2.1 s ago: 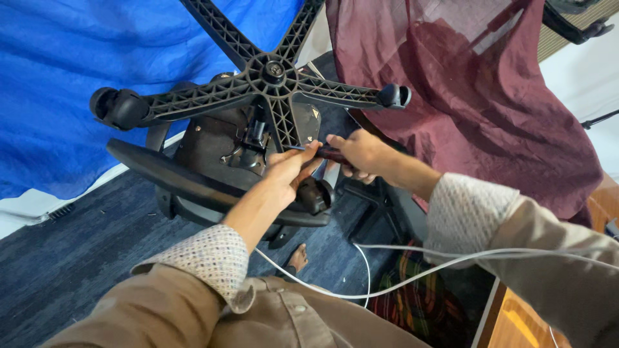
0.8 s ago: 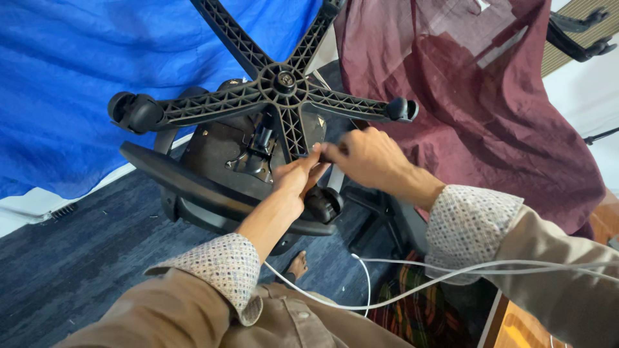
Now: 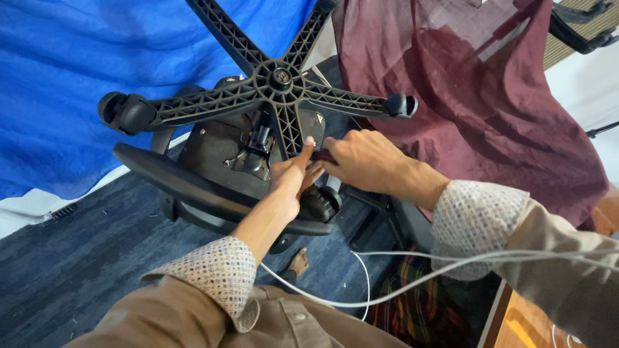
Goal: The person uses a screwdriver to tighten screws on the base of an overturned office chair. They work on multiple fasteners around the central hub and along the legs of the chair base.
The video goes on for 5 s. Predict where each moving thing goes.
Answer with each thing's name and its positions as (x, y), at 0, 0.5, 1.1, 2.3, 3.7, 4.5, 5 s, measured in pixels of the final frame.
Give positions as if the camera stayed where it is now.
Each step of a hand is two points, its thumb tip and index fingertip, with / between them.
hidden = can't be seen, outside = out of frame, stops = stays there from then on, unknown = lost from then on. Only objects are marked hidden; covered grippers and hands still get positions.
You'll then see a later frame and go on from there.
screwdriver with dark maroon handle: (323, 155) (324, 154) (321, 158) (324, 160) (330, 157) (330, 161) (332, 163)
left hand: (311, 144)/(315, 159) (315, 147)/(314, 158) (310, 149)/(312, 161) (313, 151)/(312, 162) (315, 155)/(319, 154) (320, 154)/(317, 161) (320, 155)/(322, 160)
right hand: (326, 166)/(342, 157) (327, 163)/(342, 150) (326, 176)/(342, 157) (325, 170)/(338, 157) (329, 154)/(339, 173) (333, 148)/(342, 174) (327, 152)/(331, 170)

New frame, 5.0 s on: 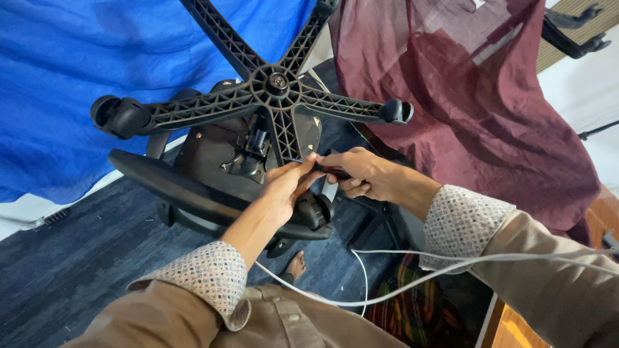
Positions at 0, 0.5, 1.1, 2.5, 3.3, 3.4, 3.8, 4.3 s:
screwdriver with dark maroon handle: (324, 167) (324, 161) (324, 164) (327, 145) (345, 132) (344, 132) (330, 140) (320, 153)
left hand: (312, 160)/(314, 164) (310, 166)/(313, 160) (311, 164)/(313, 162) (295, 169)/(286, 163) (292, 169)/(291, 154) (291, 169)/(289, 157) (296, 152)/(289, 155) (307, 151)/(310, 148)
right hand: (318, 156)/(323, 174) (321, 165)/(331, 181) (325, 171)/(328, 180) (334, 147)/(342, 127) (353, 133)/(361, 114) (352, 134)/(360, 115) (332, 144)/(342, 124) (324, 151)/(327, 147)

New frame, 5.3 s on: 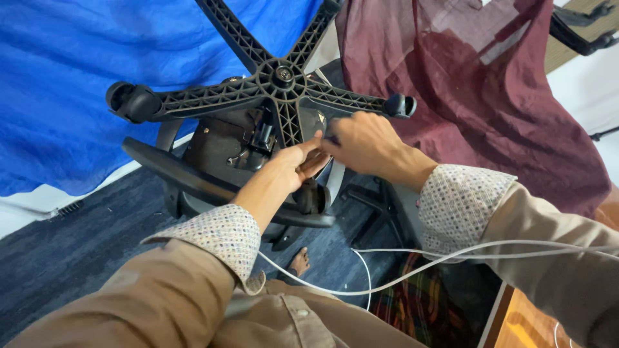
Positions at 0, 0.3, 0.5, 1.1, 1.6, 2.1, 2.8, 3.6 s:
screwdriver with dark maroon handle: (328, 139) (326, 138) (326, 142) (319, 136) (318, 126) (320, 125) (325, 125) (317, 123)
left hand: (319, 138)/(321, 141) (315, 136)/(323, 139) (316, 137)/(322, 138) (300, 127)/(313, 127) (303, 117)/(314, 119) (302, 119)/(310, 123) (305, 118)/(319, 126) (301, 120)/(312, 124)
right hand: (322, 144)/(342, 141) (327, 140)/(345, 151) (320, 133)/(335, 155) (307, 129)/(317, 150) (320, 115)/(342, 132) (318, 133)/(343, 128) (323, 135)/(341, 127) (324, 108)/(343, 134)

